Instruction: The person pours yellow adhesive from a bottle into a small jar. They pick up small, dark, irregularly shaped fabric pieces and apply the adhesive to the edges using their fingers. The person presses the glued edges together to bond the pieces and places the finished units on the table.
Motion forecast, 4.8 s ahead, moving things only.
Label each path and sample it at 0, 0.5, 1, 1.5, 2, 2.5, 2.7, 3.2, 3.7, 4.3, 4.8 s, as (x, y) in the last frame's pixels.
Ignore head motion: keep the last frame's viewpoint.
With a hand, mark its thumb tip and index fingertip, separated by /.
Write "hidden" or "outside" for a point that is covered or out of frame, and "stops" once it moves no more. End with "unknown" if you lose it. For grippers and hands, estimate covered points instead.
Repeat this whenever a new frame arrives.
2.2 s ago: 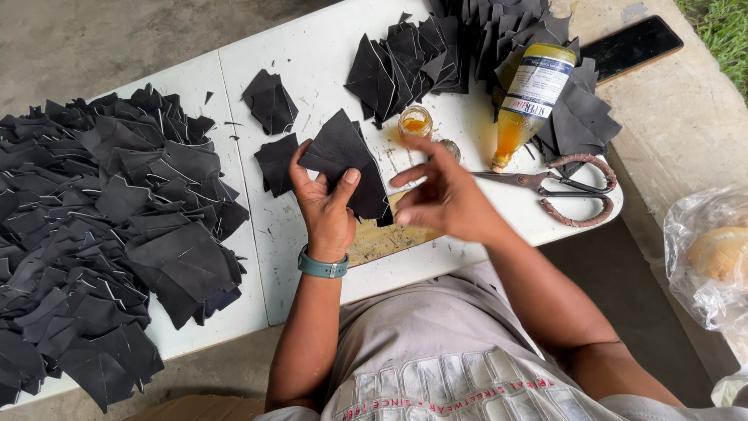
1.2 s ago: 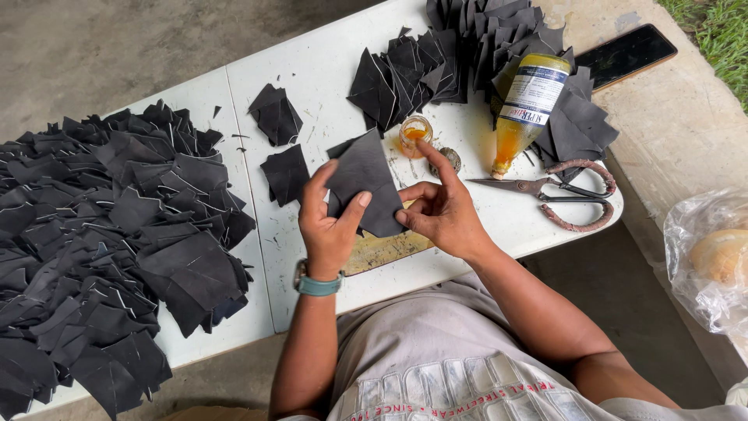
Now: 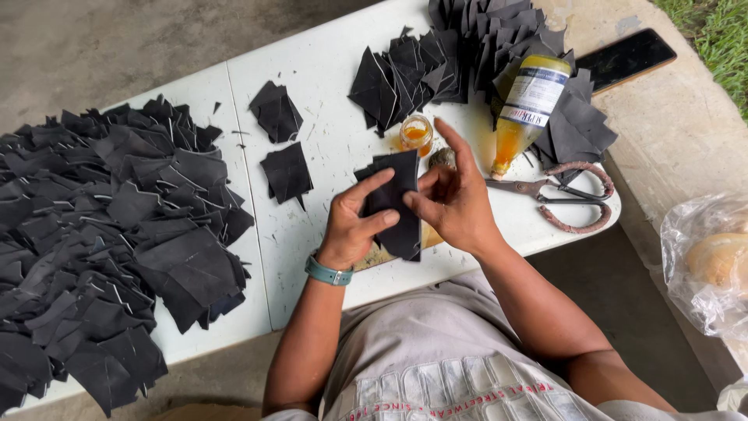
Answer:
stack of black fabric pieces: (395, 201) (382, 226) (375, 222) (374, 223) (367, 222) (353, 218) (351, 216) (359, 212) stops
left hand: (395, 221)/(394, 177) (376, 238)/(377, 190) (366, 231)/(368, 185) (366, 237)/(369, 190) (358, 233)/(362, 186) (344, 230)/(344, 184) (346, 230)/(341, 189) (355, 221)/(351, 182) (359, 222)/(354, 182) stops
right hand: (407, 206)/(438, 130) (429, 226)/(413, 171) (408, 232)/(401, 179) (417, 214)/(408, 166) (399, 223)/(394, 174) (429, 171)/(427, 144) (429, 157)/(418, 129) (409, 168)/(407, 144) (392, 227)/(380, 190) (408, 218)/(389, 166) (403, 226)/(377, 188)

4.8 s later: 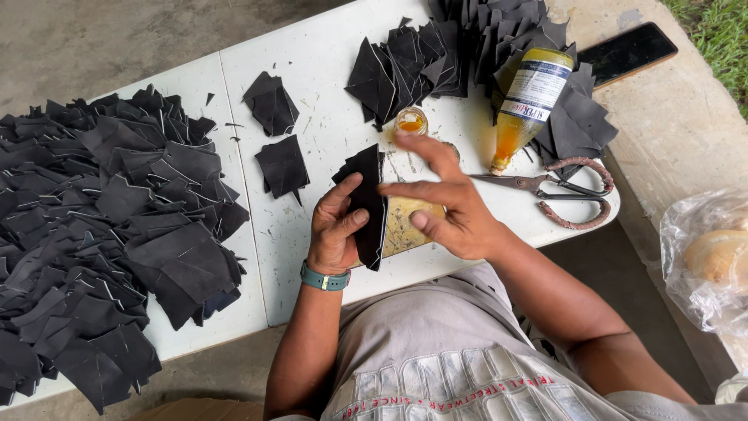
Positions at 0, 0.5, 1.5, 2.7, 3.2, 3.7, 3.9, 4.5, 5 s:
stack of black fabric pieces: (367, 203) (368, 191) (367, 203) (359, 199) (367, 193) (358, 190) (349, 183) (336, 169) (336, 180)
left hand: (365, 213)/(360, 175) (356, 204)/(351, 174) (363, 206)/(353, 174) (355, 220)/(348, 187) (369, 212)/(357, 179) (360, 206)/(345, 175) (353, 201)/(336, 172) (347, 190)/(333, 171) (342, 201)/(325, 173)
right hand: (408, 219)/(382, 181) (398, 218)/(422, 146) (393, 232)/(383, 182) (437, 164)/(435, 138) (428, 238)/(404, 204) (414, 255)/(398, 210) (412, 263)/(403, 228) (425, 140)/(418, 125) (410, 244)/(381, 213)

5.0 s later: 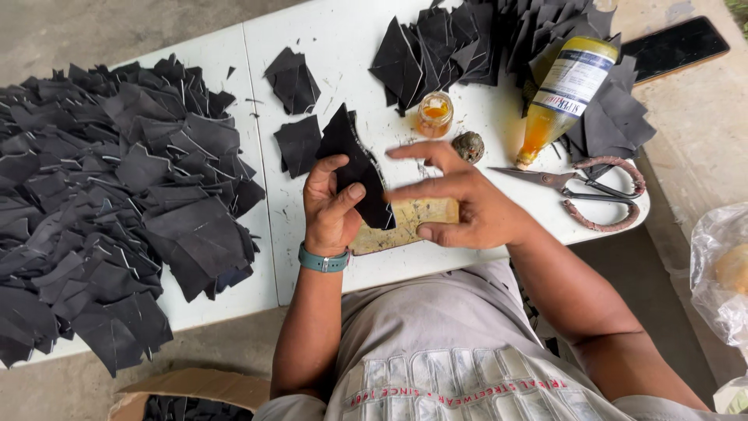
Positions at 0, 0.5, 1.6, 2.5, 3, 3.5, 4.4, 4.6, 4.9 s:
stack of black fabric pieces: (355, 167) (355, 169) (374, 191) (368, 175) (374, 182) (379, 202) (395, 215) (393, 209) (384, 198)
left hand: (360, 189)/(345, 159) (357, 189)/(340, 163) (372, 211)/(366, 177) (370, 199)/(359, 165) (372, 203)/(363, 168) (374, 224)/(372, 183) (390, 237)/(389, 196) (390, 230)/(386, 192) (386, 221)/(376, 185)
right hand: (429, 236)/(401, 203) (418, 250)/(394, 205) (418, 226)/(395, 196) (427, 283)/(408, 241) (422, 268)/(410, 231) (420, 241)/(407, 200) (456, 210)/(421, 184) (453, 223)/(421, 203) (452, 240)/(421, 222)

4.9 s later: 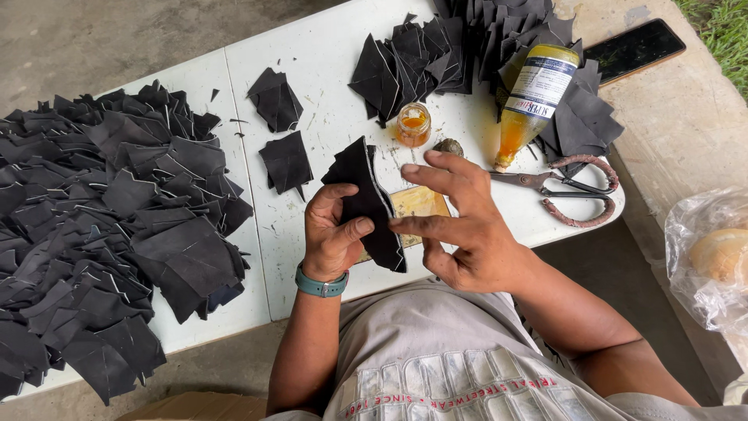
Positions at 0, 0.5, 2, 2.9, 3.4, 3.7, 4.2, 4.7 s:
stack of black fabric pieces: (367, 202) (357, 195) (306, 226) (293, 245) (284, 245) (287, 239) stops
stack of black fabric pieces: hidden hidden hidden (373, 83) (368, 80) (342, 100) (379, 89) (387, 165)
left hand: (369, 225)/(356, 190) (360, 215)/(343, 183) (296, 216)/(290, 198) (293, 234)/(273, 215) (307, 219)/(291, 204) (366, 160)/(333, 138) (344, 139)/(345, 132) (416, 175)/(355, 131)
right hand: (432, 240)/(399, 224) (434, 247)/(397, 233) (439, 189)/(425, 150) (395, 90)/(415, 15) (388, 66)/outside (375, 75)/(378, 11) (411, 83)/(424, 22) (424, 172)/(427, 116)

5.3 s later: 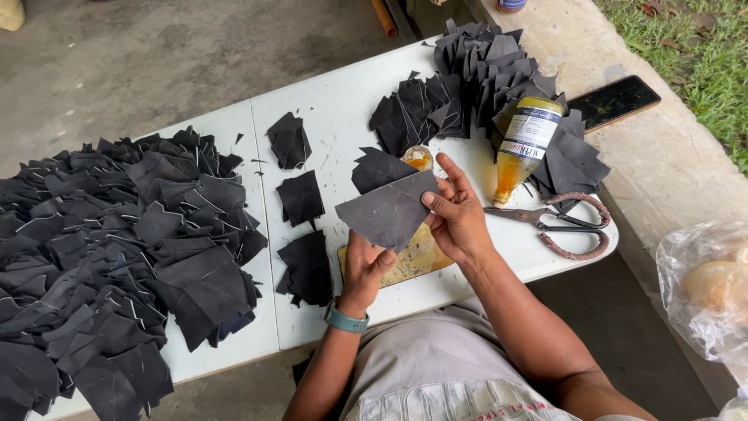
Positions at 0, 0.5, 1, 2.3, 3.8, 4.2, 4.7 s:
stack of black fabric pieces: (388, 203) (383, 204) (381, 215) (389, 227) (377, 224) (383, 223) (402, 239)
left hand: (391, 251)/(369, 203) (361, 217)/(364, 202) (352, 219)/(347, 210) (371, 211)/(369, 203) (369, 201)/(361, 200) (377, 230)/(354, 187) (384, 247)/(398, 249)
right hand: (428, 195)/(438, 157) (412, 229)/(427, 170) (422, 204)/(442, 154) (415, 220)/(415, 171) (399, 247)/(423, 177) (419, 241)/(421, 174) (411, 181)/(411, 155)

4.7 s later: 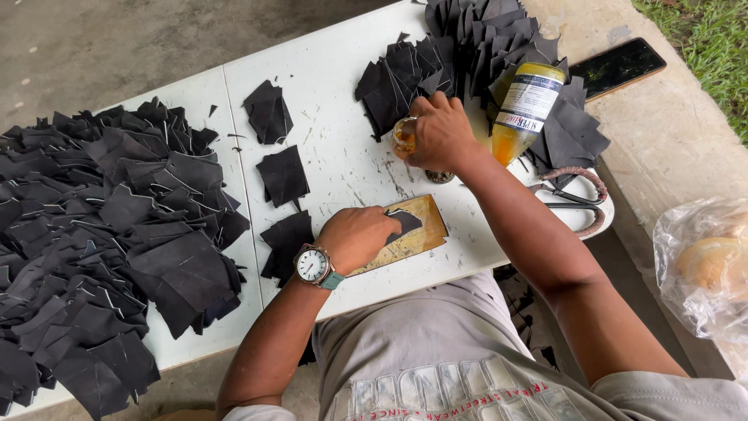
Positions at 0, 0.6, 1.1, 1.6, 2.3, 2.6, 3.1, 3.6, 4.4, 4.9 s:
stack of black fabric pieces: (395, 225) (405, 245) (364, 194) (357, 192) (355, 197) (354, 194) (370, 208) (376, 213) (378, 224) (379, 233)
left hand: (377, 233)/(392, 234) (400, 253)/(400, 206) (364, 201)/(328, 167) (355, 198)/(329, 169) (339, 195)/(313, 182) (340, 197)/(313, 181) (359, 202)/(338, 192) (369, 210)/(339, 179) (374, 236)/(371, 198) (369, 242)/(371, 206)
right hand: (405, 164)/(405, 135) (421, 172)/(412, 143) (399, 224)/(413, 152) (407, 228)/(416, 169) (403, 222)/(412, 175) (407, 221)/(417, 172) (415, 229)/(416, 184) (400, 216)/(412, 162) (418, 232)/(417, 175) (415, 213)/(400, 166)

